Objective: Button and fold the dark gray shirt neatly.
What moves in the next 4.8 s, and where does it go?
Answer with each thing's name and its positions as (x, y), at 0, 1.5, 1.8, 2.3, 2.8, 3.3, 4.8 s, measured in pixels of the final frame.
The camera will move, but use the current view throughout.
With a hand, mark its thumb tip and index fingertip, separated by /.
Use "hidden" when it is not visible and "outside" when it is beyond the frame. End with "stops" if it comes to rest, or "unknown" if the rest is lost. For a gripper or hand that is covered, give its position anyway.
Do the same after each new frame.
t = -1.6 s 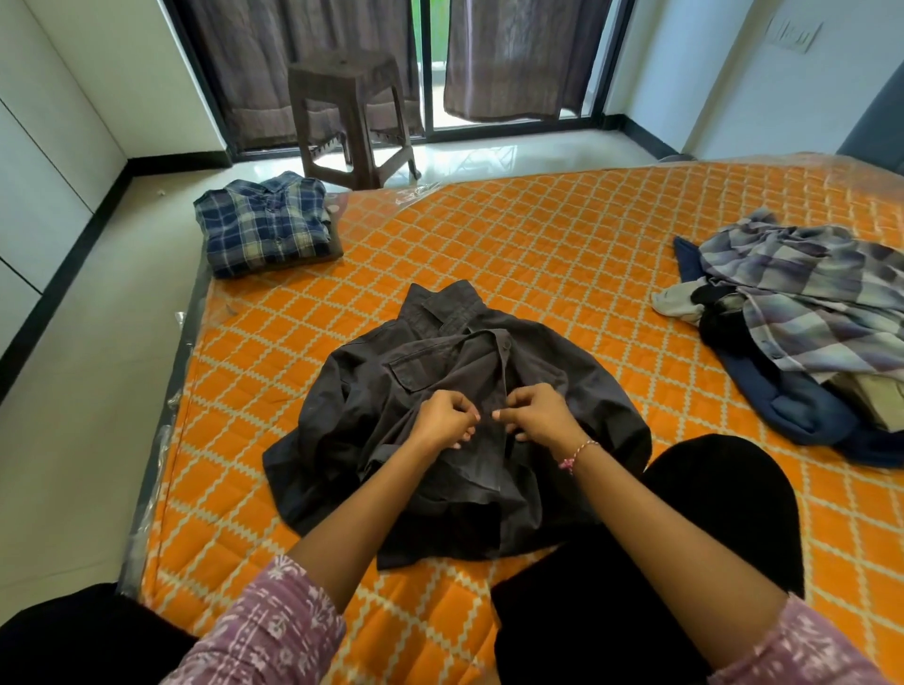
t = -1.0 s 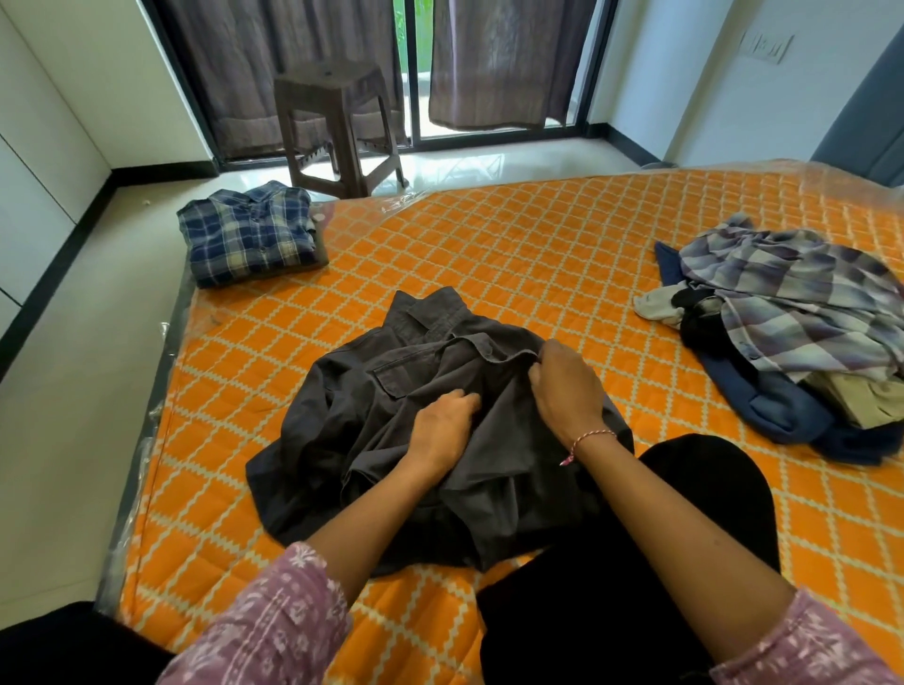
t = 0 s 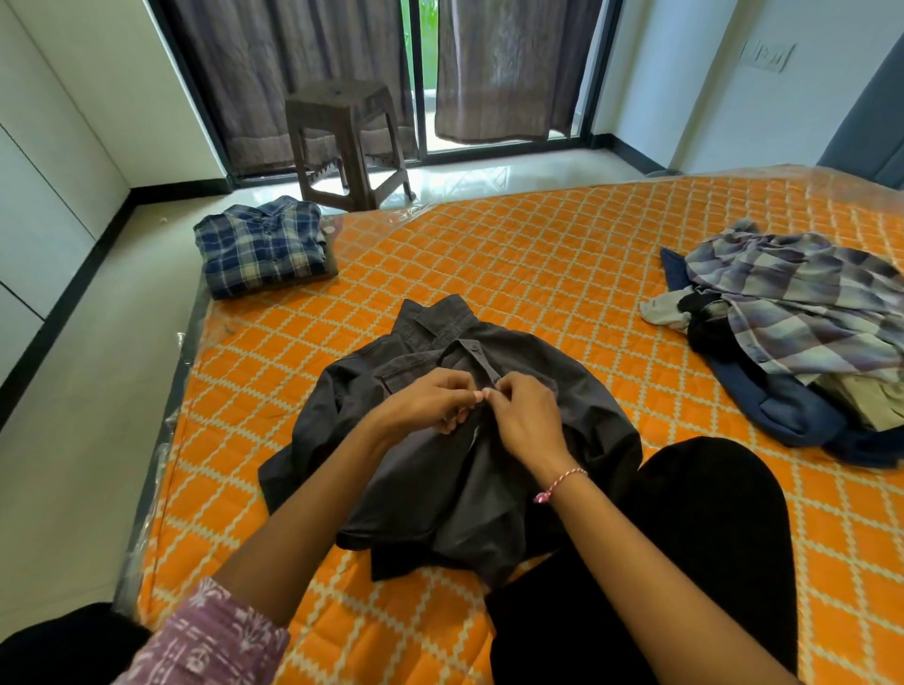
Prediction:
dark gray button-up shirt: (452, 431) (454, 435) (453, 436) (455, 438) (455, 436) (454, 438) (449, 346)
left hand: (479, 394)/(470, 408) (473, 410)/(481, 423) (475, 404)/(471, 425) (470, 399)/(470, 421) (481, 402)/(484, 414) (471, 443)/(472, 442) (365, 199)/(374, 196)
right hand: (491, 385)/(500, 406) (481, 416)/(480, 424) (478, 408)/(481, 417) (475, 400)/(482, 414) (489, 410)/(490, 415) (495, 432)/(496, 438) (513, 207)/(513, 212)

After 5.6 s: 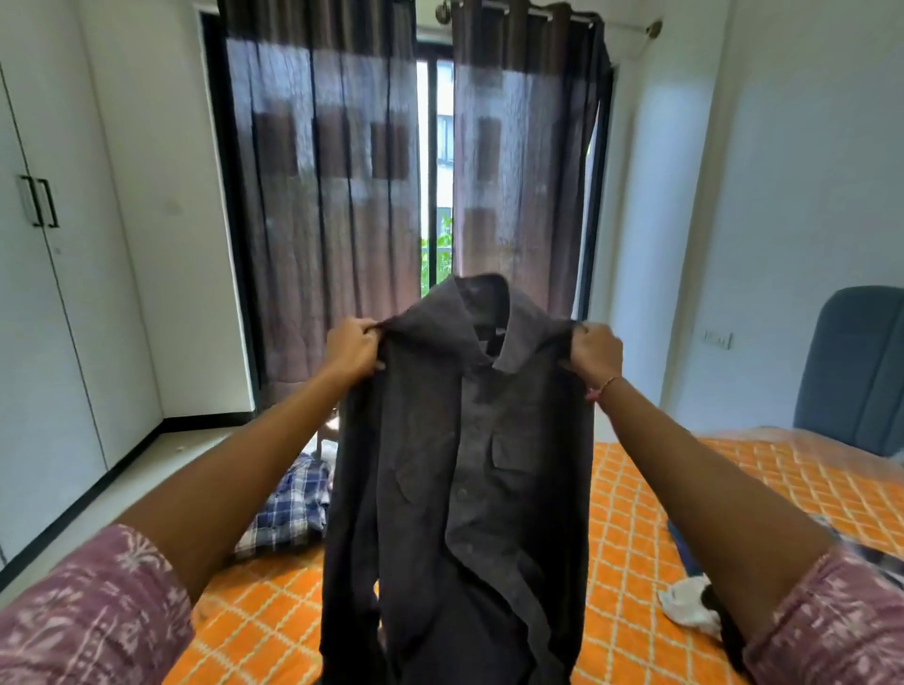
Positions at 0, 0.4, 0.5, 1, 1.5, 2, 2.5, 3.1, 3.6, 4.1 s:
dark gray button-up shirt: (466, 508) (481, 469) (475, 475) (482, 498) (477, 480) (474, 519) (488, 357) (481, 561) (486, 568) (487, 598)
left hand: (371, 327)/(381, 331) (385, 311)/(392, 308) (391, 335)/(396, 337) (361, 325)/(370, 329) (363, 334)/(368, 337) (398, 412)/(406, 417) (413, 253)/(419, 235) (362, 683)/(377, 659) (417, 644)/(409, 654) outside
right hand: (571, 333)/(567, 333) (588, 302)/(576, 296) (585, 320)/(570, 318) (598, 320)/(593, 318) (607, 338)/(605, 336) (559, 410)/(555, 415) (581, 257)/(567, 240) (576, 680)/(558, 625) (536, 663)/(540, 672) outside

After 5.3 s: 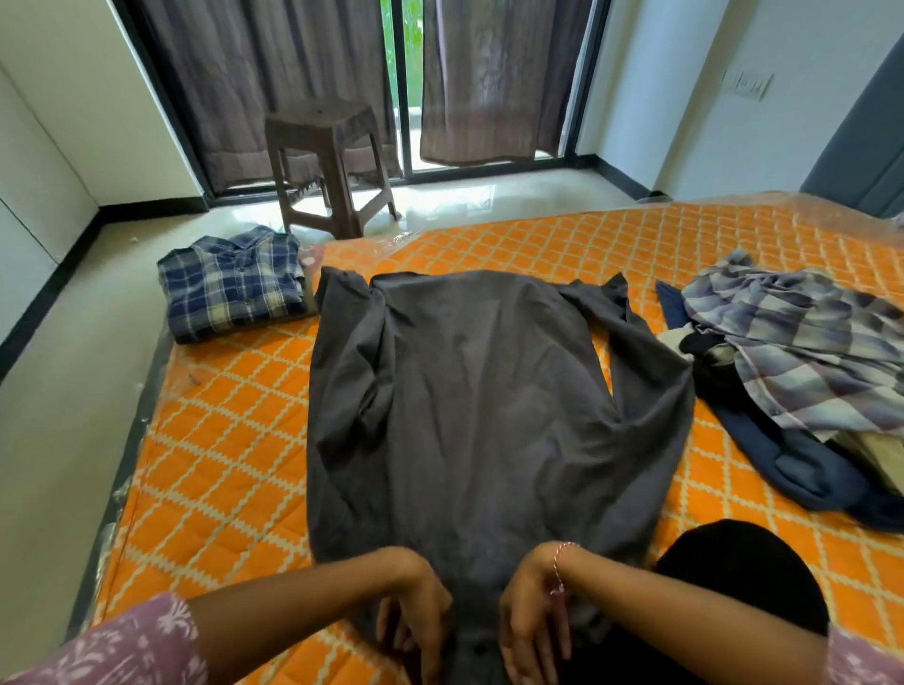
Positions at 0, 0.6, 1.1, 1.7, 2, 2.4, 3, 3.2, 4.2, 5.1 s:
dark gray button-up shirt: hidden (489, 402) (469, 390) (478, 362) (482, 348) (475, 348) (457, 327) (469, 348) (469, 368) (475, 368)

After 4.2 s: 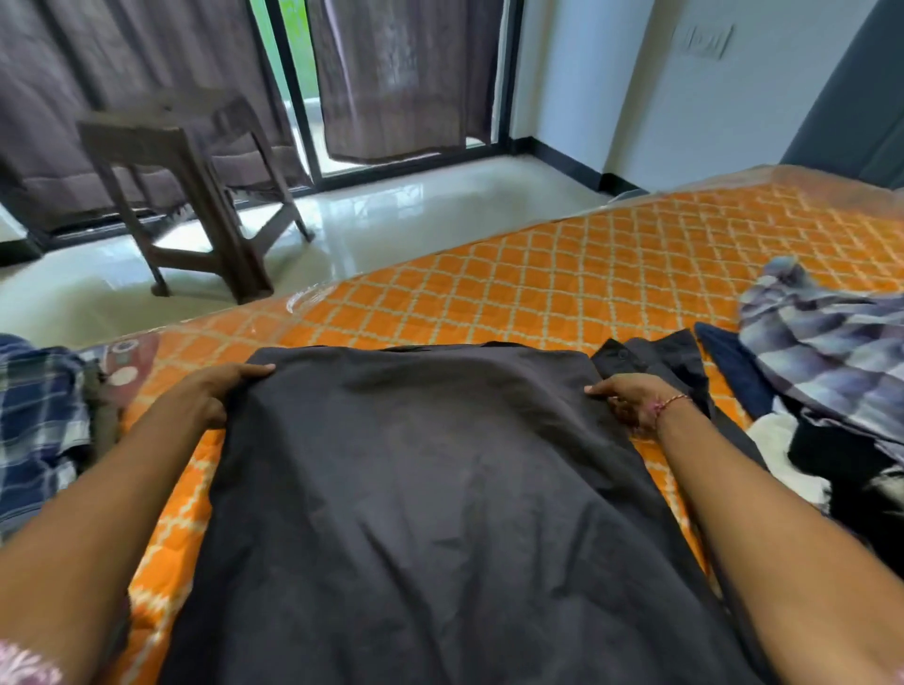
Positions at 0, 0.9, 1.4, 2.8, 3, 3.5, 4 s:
dark gray button-up shirt: (445, 551) (452, 529) (459, 614) outside outside outside outside
left hand: (279, 370)/(281, 387) (386, 400)/(350, 361) (532, 516)/(473, 452) outside outside outside outside
right hand: (585, 391)/(604, 395) (533, 372)/(552, 345) (585, 475)/(597, 448) outside outside outside outside/(885, 536)

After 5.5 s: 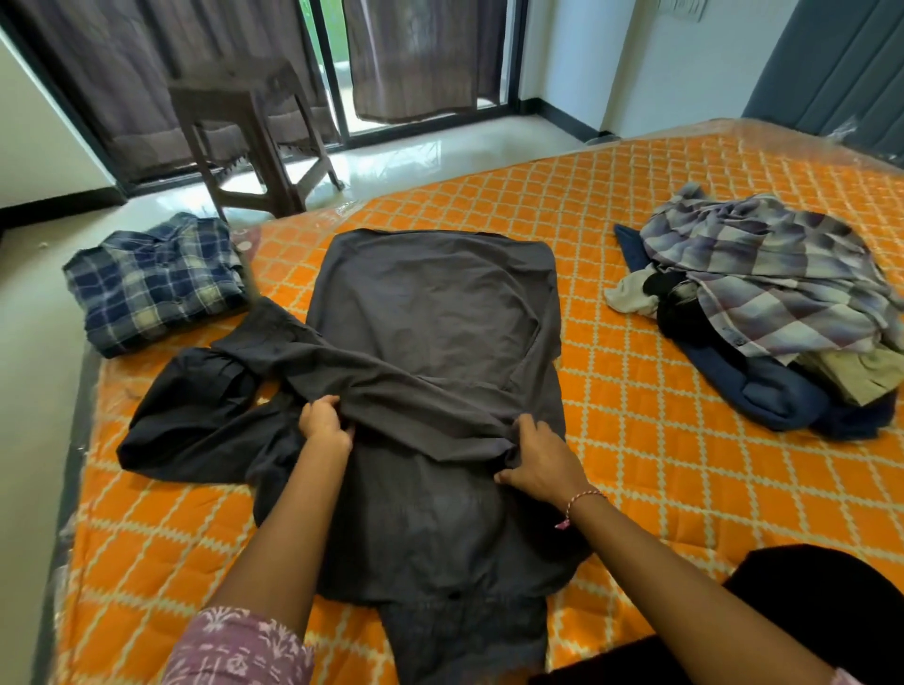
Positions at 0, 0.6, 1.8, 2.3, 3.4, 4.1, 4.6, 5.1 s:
dark gray button-up shirt: (431, 417) (424, 415) (419, 422) (418, 424) (412, 421) (418, 427) (414, 438) (426, 400)
left hand: (338, 394)/(334, 398) (389, 421)/(368, 428) (253, 339)/(248, 352) (175, 375)/(190, 384) (355, 451)/(322, 386) (379, 487)/(387, 468) (337, 489)/(340, 470) (491, 355)/(504, 326)
right hand: (495, 472)/(511, 433) (494, 464)/(500, 440) (426, 487)/(436, 489) (400, 391)/(406, 396) (527, 508)/(515, 480) (548, 520)/(554, 530) (539, 534)/(534, 536) (537, 317)/(544, 339)

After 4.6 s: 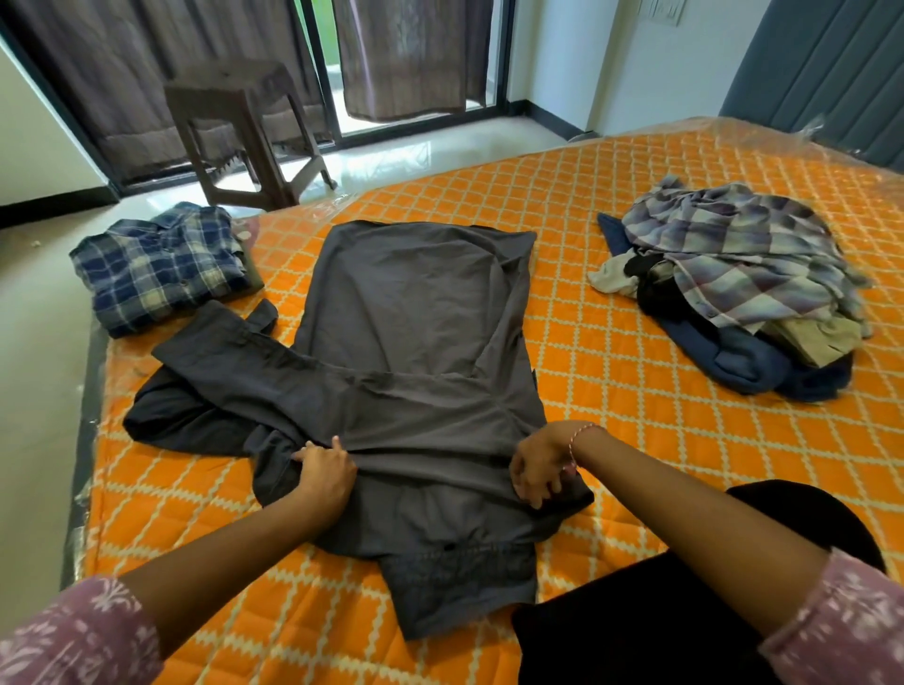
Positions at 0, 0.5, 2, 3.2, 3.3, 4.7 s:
dark gray button-up shirt: (412, 403) (422, 375) (411, 347) (406, 372) (410, 369) (406, 395)
left hand: (341, 450)/(343, 436) (482, 331)/(495, 305) (467, 270)/(469, 267) (476, 362)/(460, 356) (462, 358)/(449, 356) (373, 411)/(381, 428)
right hand: (529, 485)/(524, 487) (525, 297)/(532, 316) (492, 240)/(497, 240) (511, 297)/(529, 290) (513, 308)/(537, 294) (463, 453)/(457, 460)

